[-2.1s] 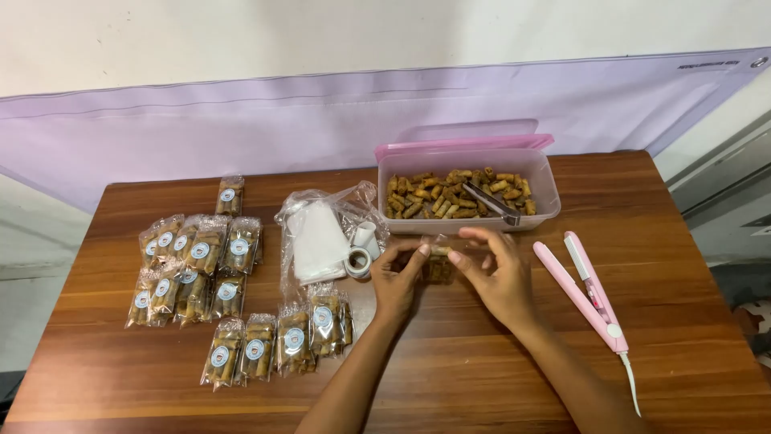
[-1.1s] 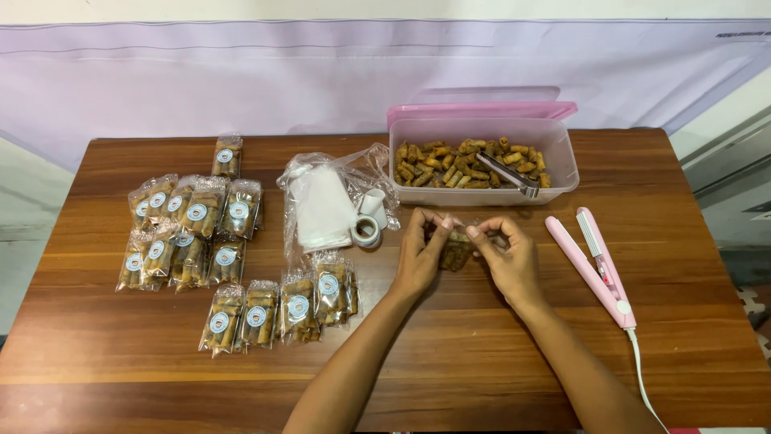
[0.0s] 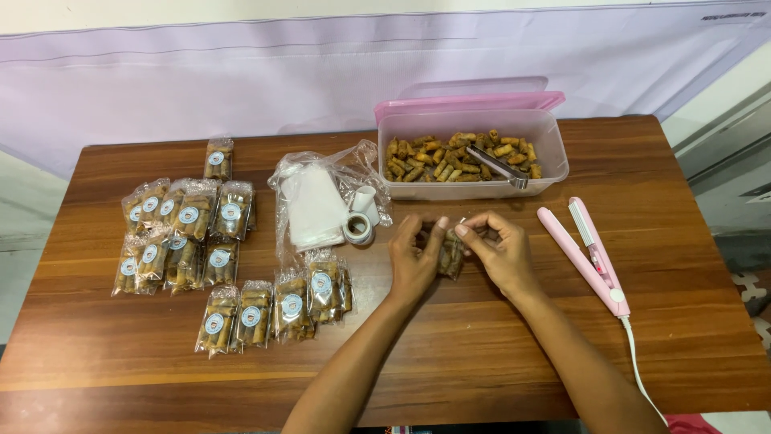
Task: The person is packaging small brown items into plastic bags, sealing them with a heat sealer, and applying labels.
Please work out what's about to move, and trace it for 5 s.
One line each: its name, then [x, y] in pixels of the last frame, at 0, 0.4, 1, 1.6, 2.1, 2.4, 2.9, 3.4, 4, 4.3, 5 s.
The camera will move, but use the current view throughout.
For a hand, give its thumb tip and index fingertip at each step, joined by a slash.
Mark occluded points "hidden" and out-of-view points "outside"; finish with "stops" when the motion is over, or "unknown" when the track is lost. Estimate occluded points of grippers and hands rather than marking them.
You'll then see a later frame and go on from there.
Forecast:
clear bag of brown snack rolls: [451, 252] [453, 244] [452, 240] [472, 244] [455, 237] [442, 231] [430, 231] [439, 231] [445, 232] stops
pink heat sealer: [592, 264] [592, 264] [592, 264] [591, 255] [566, 253] [520, 236] [491, 240] [491, 238] [497, 238] [498, 238] [502, 234]
left hand: [443, 221]/[442, 222] [459, 224]/[458, 222] [445, 220]/[451, 219] [467, 231]/[471, 234] [450, 223]/[455, 221] [436, 217]/[440, 215] [433, 214]/[437, 213] [438, 219]/[441, 217] stops
right hand: [460, 229]/[461, 226] [463, 223]/[465, 221] [466, 226]/[463, 219] [565, 248]/[620, 220] [551, 257]/[564, 231] [510, 241]/[512, 217] [471, 249]/[483, 224] [472, 243]/[483, 225] [477, 241]/[488, 227] [479, 242]/[488, 228] [481, 241]/[492, 221]

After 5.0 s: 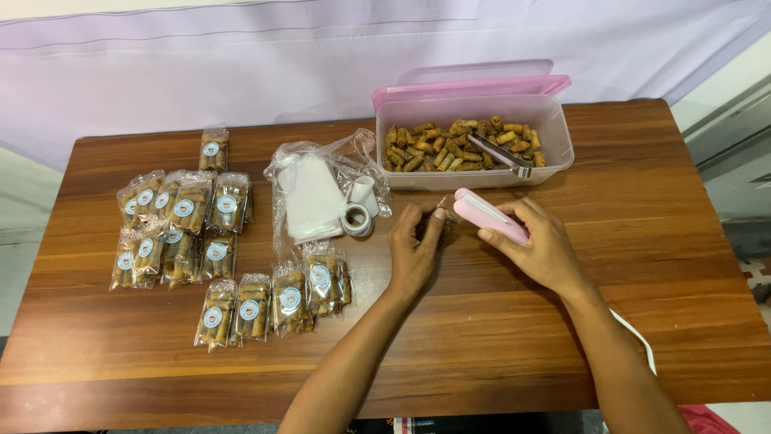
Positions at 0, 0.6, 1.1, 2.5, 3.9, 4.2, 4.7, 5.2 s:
clear bag of brown snack rolls: [446, 221] [444, 217] [441, 214] [422, 213] [433, 215] stops
pink heat sealer: [504, 225] [518, 230] [520, 230] [516, 232] [494, 231] stops
left hand: [441, 211]/[442, 207] [435, 211]/[437, 204] [438, 208]/[439, 198] [441, 210]/[423, 198] [449, 220]/[434, 206] stops
right hand: [482, 233]/[494, 212] [499, 243]/[522, 210] [494, 226]/[507, 200] [488, 250]/[521, 203] [474, 238]/[485, 220] [474, 237]/[484, 220] [475, 236]/[485, 220] [481, 230]/[487, 209]

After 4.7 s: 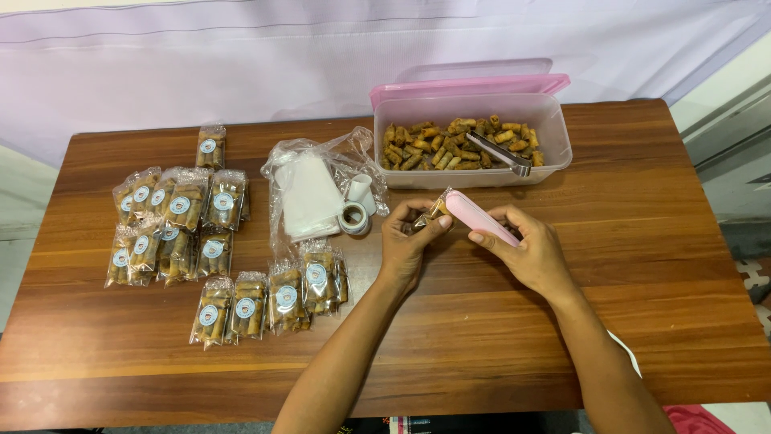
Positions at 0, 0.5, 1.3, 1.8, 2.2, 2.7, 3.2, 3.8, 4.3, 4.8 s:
clear bag of brown snack rolls: [430, 215] [429, 212] [430, 219] [431, 220] [431, 219] [444, 219] [457, 222] [457, 227] [440, 229] [411, 249]
pink heat sealer: [490, 229] [490, 224] [485, 225] [486, 227] [486, 227] [520, 212] [561, 230] [574, 229] [578, 249] [578, 249]
left hand: [448, 218]/[433, 203] [445, 214]/[429, 202] [455, 220]/[438, 202] [457, 221]/[440, 204] [456, 221]/[439, 203] [456, 217]/[441, 194] [452, 217]/[434, 204] [462, 220]/[439, 201] [442, 211]/[429, 202] [416, 258]/[411, 242]
right hand: [472, 235]/[482, 219] [478, 228]/[484, 208] [476, 234]/[480, 214] [472, 236]/[479, 217] [473, 235]/[481, 217] [500, 223]/[517, 190] [533, 238]/[565, 218] [546, 232]/[591, 217] [458, 234]/[467, 223] [429, 253]/[430, 238]

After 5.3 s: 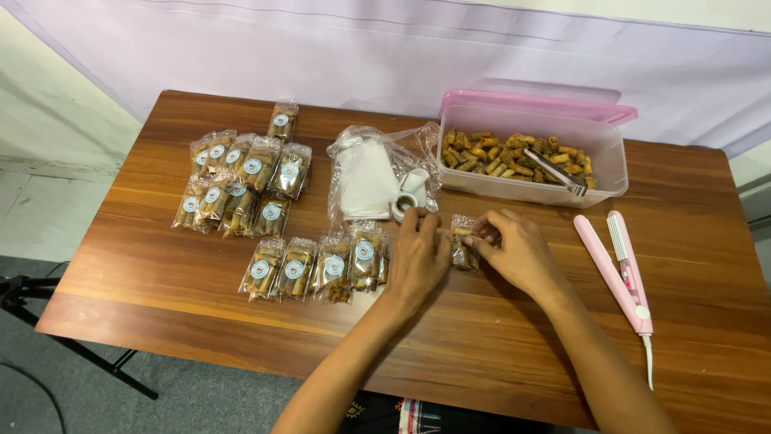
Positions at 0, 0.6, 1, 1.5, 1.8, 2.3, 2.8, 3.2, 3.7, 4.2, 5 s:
roll of sticker labels: [406, 207] [447, 208] [438, 216] [427, 211] [415, 202] [411, 206] stops
round blue sticker label: hidden hidden [448, 213] [445, 226] [462, 217] [456, 218] [481, 233] [470, 241] stops
left hand: [443, 236]/[442, 228] [453, 231]/[443, 224] [440, 220]/[426, 218] [432, 217]/[416, 208] [423, 218]/[420, 205] [419, 223]/[423, 206] [448, 239]/[450, 233] [450, 241]/[451, 234] [460, 248]/[453, 239] [458, 247]/[453, 242] [457, 244]/[453, 234]
right hand: [473, 242]/[476, 231] [461, 218]/[469, 202] [453, 226]/[456, 215] [454, 230]/[455, 226] [469, 214]/[472, 211] [459, 215]/[463, 208] [487, 234]/[493, 220] [475, 240]/[480, 229] [472, 243]/[475, 233] [484, 237]/[488, 224] [484, 233]/[486, 222]

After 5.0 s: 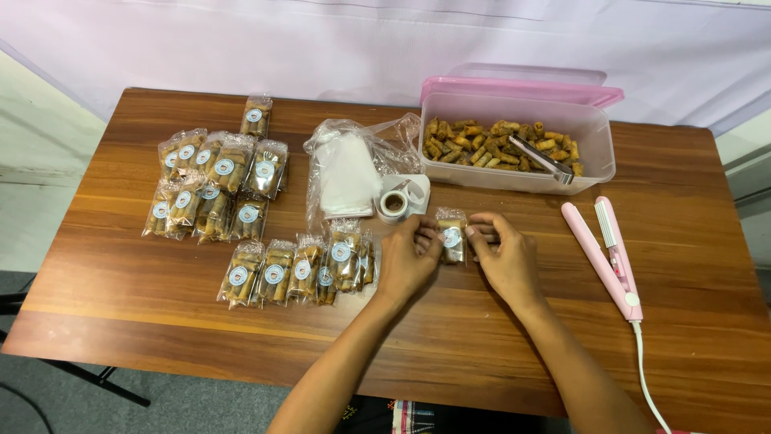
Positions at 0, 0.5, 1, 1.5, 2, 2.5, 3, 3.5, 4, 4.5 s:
clear bag of brown snack rolls: [452, 236] [455, 235] [455, 235] [439, 220] [339, 255] [309, 268] hidden hidden hidden hidden
round blue sticker label: [452, 237] [456, 243] [456, 238] [447, 221] [358, 246] [322, 261] hidden hidden hidden hidden
small empty clear plastic bag: hidden hidden hidden hidden hidden hidden hidden hidden [349, 173] [373, 169]
left hand: [443, 241]/[439, 230] [455, 242]/[441, 226] [445, 231]/[445, 218] [445, 241]/[429, 215] [358, 268]/[335, 248] [320, 277]/[302, 264] [325, 223]/[321, 220] [351, 204]/[349, 196] [352, 201]/[350, 195] [376, 193]/[369, 176]
right hand: [471, 228]/[472, 216] [460, 234]/[472, 209] [465, 229]/[478, 209] [450, 229]/[460, 211] [367, 257]/[368, 234] [325, 265]/[319, 252] [366, 209]/[369, 206] [373, 184]/[383, 186] [364, 180]/[381, 183] [388, 172]/[388, 166]

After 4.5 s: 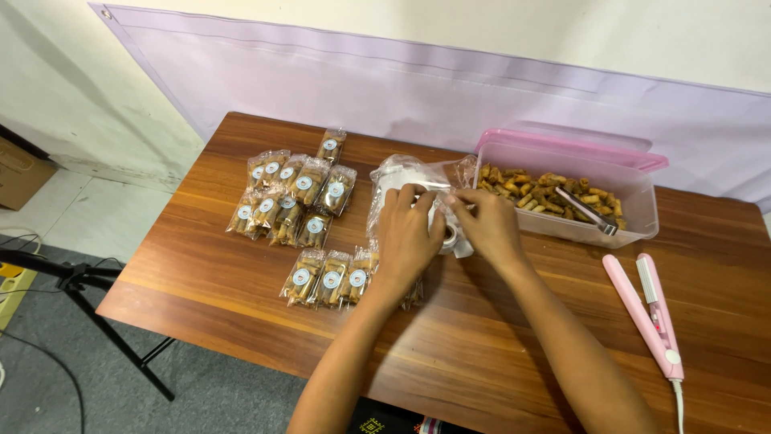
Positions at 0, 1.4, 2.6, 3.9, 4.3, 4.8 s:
small empty clear plastic bag: [436, 195] [525, 251] [532, 267] [535, 275] [550, 281] [553, 275]
left hand: [437, 215]/[433, 200] [512, 243]/[518, 246] [535, 267]/[527, 241] [539, 275]/[530, 247] [548, 281]/[546, 259] [553, 285]/[551, 269]
right hand: [449, 199]/[448, 194] [541, 254]/[537, 261] [546, 266]/[548, 255] [533, 286]/[537, 260] [537, 285]/[538, 269] [538, 278]/[537, 268]

